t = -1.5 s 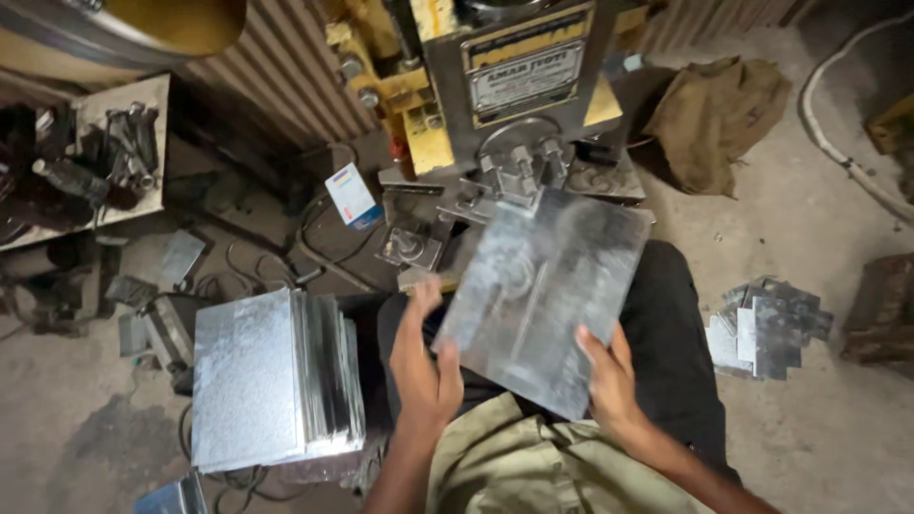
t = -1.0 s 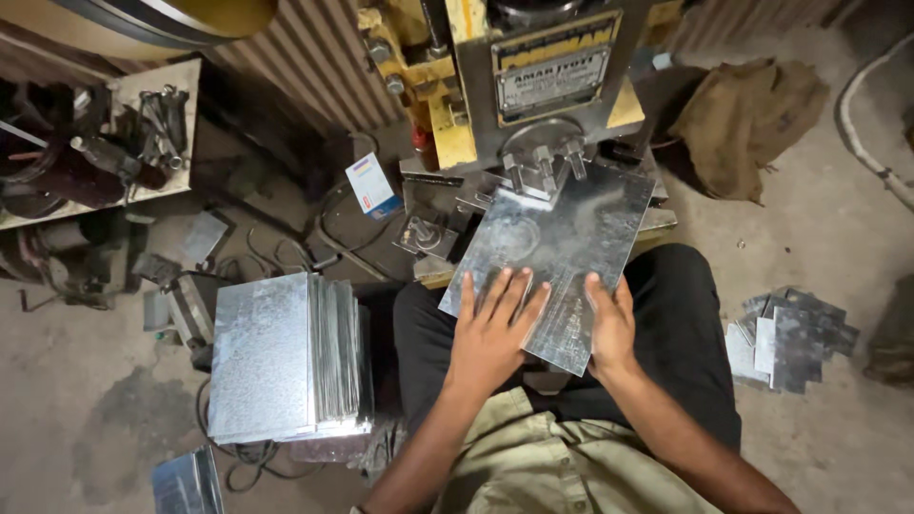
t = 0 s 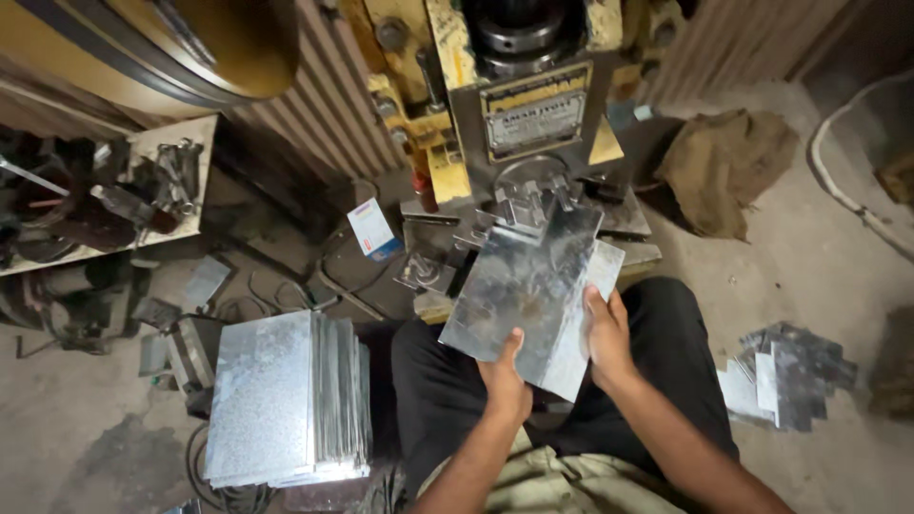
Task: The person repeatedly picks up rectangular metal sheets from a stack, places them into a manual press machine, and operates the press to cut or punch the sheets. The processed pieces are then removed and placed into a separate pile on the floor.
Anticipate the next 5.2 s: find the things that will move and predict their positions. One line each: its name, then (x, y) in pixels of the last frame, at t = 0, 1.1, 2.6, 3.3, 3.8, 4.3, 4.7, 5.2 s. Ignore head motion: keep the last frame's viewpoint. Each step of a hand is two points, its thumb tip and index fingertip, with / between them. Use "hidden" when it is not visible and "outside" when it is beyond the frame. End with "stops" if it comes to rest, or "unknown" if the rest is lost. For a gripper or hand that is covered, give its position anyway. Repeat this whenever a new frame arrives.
galvanized metal sheet: (531, 297) (533, 289) (524, 282) (660, 328) (783, 370) stops
galvanized metal sheet: (261, 397) (261, 397) (261, 397) (252, 404) (313, 395) (545, 341) (539, 284) (533, 295)
left hand: (520, 331)/(493, 308) (518, 445)/(531, 380) (496, 323)/(481, 309) (333, 363)/(280, 360) (344, 435)/(335, 419) (480, 334)/(476, 313) (544, 392)/(535, 340) (511, 334)/(531, 304)
right hand: (592, 286)/(583, 274) (572, 302)/(574, 286) (561, 286)/(559, 273) (802, 354)/(787, 345) (613, 360)/(602, 357) (579, 400)/(580, 376) (568, 326)/(567, 308) (573, 318)/(564, 302)

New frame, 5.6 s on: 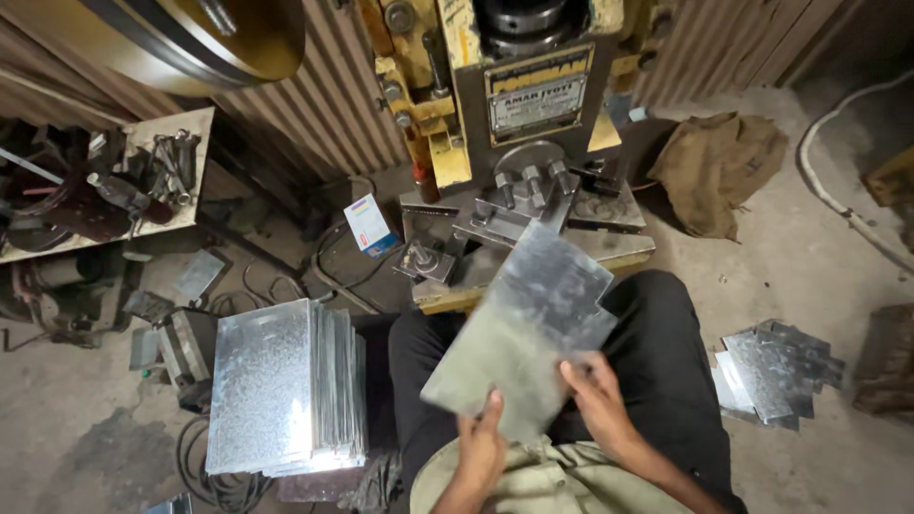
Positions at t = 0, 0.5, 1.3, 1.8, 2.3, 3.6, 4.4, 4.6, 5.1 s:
galvanized metal sheet: (521, 331) (531, 280) (556, 327) (543, 268) (539, 271) (536, 281) (646, 322) (677, 334) (761, 365)
left hand: (500, 395)/(492, 375) (530, 319)/(507, 293) (491, 454)/(541, 389) (550, 376)/(554, 310) (527, 334)/(542, 304) (513, 319)/(500, 297) (310, 373)/(296, 367) (244, 365)/(194, 379) (345, 380)/(309, 361)
right hand: (570, 361)/(564, 353) (585, 269)/(579, 255) (585, 357)/(598, 339) (571, 277)/(579, 258) (590, 279)/(575, 269) (578, 274)/(580, 259) (698, 337)/(700, 325) (653, 331)/(657, 322) (590, 344)/(584, 331)

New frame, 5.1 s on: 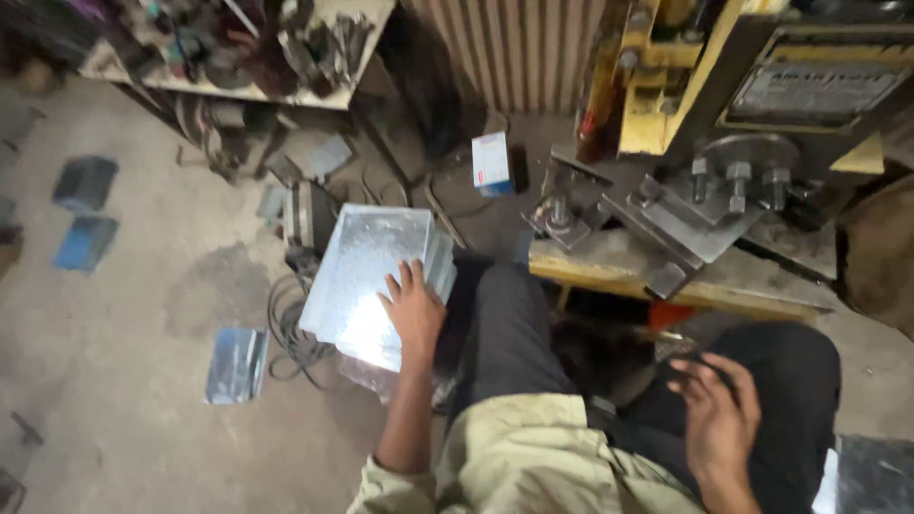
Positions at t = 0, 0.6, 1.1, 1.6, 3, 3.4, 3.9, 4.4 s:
galvanized metal sheet: (371, 283) (390, 282) (376, 293) (368, 286) (689, 346) (677, 287) (684, 286) (644, 334)
left hand: (436, 295)/(413, 264) (421, 294)/(422, 282) (400, 301)/(404, 290) (400, 292)/(391, 288) (663, 310)/(650, 257) (644, 385)/(679, 323) (642, 316)/(683, 295) (601, 379)/(601, 363)
right hand: (709, 375)/(708, 359) (641, 375)/(629, 374) (626, 372)/(614, 370) (637, 375)/(624, 376) (705, 396)/(719, 373) (719, 321)/(724, 305) (733, 312)/(738, 293) (692, 380)/(692, 361)

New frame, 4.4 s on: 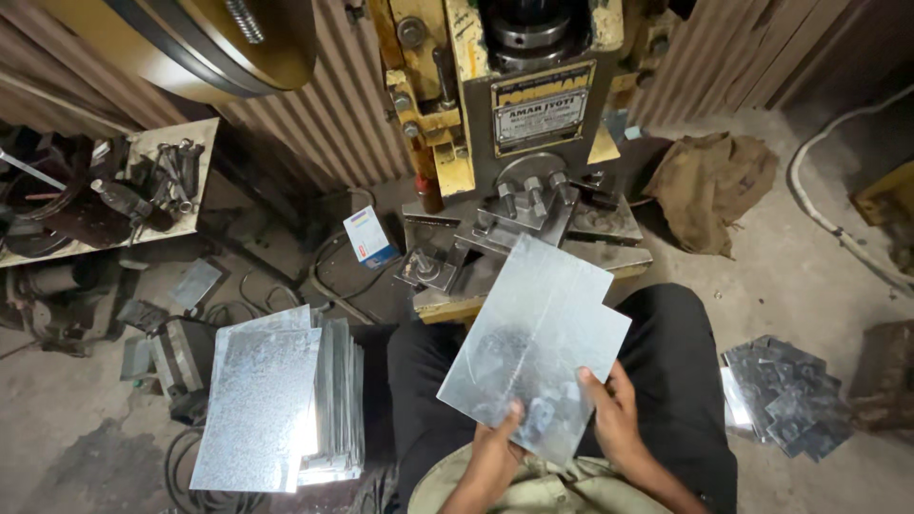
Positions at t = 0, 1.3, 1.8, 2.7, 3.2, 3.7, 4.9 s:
galvanized metal sheet: (534, 347) (549, 312) (541, 281) (547, 292) (536, 286) (633, 316) (777, 374)
galvanized metal sheet: (257, 410) (257, 410) (257, 410) (257, 410) (257, 410) (268, 401) (556, 345)
left hand: (513, 406)/(512, 389) (520, 450)/(544, 387) (520, 333)/(540, 303) (520, 330)/(504, 308) (511, 326)/(498, 306) (339, 362)/(281, 354) (509, 298)/(502, 286)
right hand: (583, 371)/(580, 353) (576, 325)/(583, 308) (569, 277)/(566, 268) (585, 289)/(587, 270) (575, 285)/(577, 266) (674, 336)/(675, 316) (591, 369)/(586, 355)

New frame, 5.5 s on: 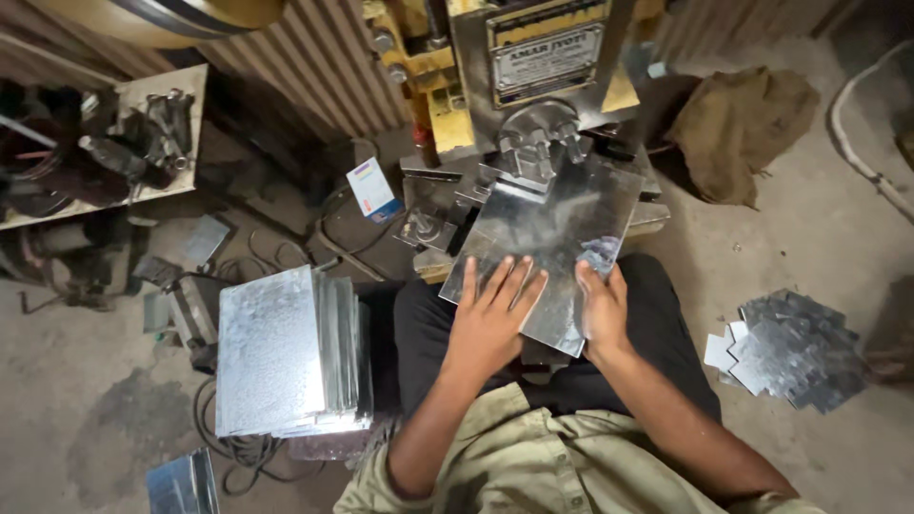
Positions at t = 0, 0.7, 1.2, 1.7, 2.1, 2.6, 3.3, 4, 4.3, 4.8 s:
galvanized metal sheet: (544, 251) (539, 315) (539, 245) (561, 338) (550, 269) (554, 223) (546, 301) (542, 248) (596, 263) (836, 365)
left hand: (521, 327)/(541, 275) (515, 369)/(511, 349) (533, 284)/(514, 260) (495, 442)/(533, 371) (511, 408)/(545, 371) (516, 301)/(543, 258) (517, 360)/(513, 336) (524, 284)/(512, 267) (461, 286)/(469, 284) (319, 339)/(305, 324)
right hand: (582, 264)/(584, 255) (581, 338)/(580, 318) (603, 241)/(595, 224) (606, 307)/(623, 290) (586, 298)/(593, 286) (583, 245)/(595, 235) (581, 327)/(577, 310) (585, 244)/(580, 236) (655, 271)/(645, 264) (724, 300)/(726, 287)

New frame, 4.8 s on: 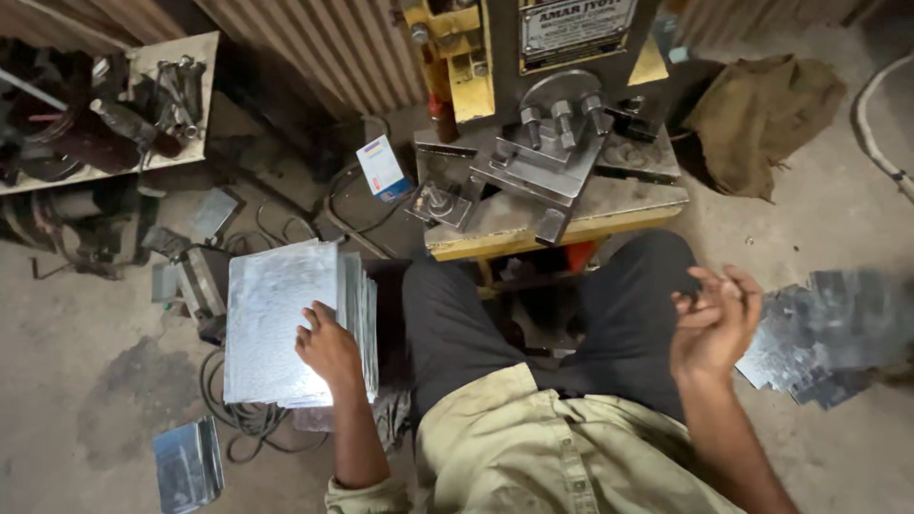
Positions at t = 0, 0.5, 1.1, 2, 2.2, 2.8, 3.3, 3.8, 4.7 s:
galvanized metal sheet: (281, 323) (514, 312) (565, 224) (538, 273) (547, 262) (546, 227) (577, 299) (560, 227) (557, 284)
left hand: (326, 317)/(312, 303) (441, 322)/(437, 303) (557, 324)/(552, 265) (508, 334)/(491, 309) (528, 320)/(507, 288) (529, 264)/(497, 240) (476, 425)/(537, 352) (557, 359)/(551, 279) (513, 353)/(505, 329)
right hand: (731, 283)/(734, 271) (578, 347)/(567, 327) (582, 246)/(576, 236) (580, 306)/(572, 293) (595, 281)/(590, 265) (609, 223)/(593, 217) (610, 312)/(619, 289) (585, 234)/(588, 218) (594, 314)/(579, 307)

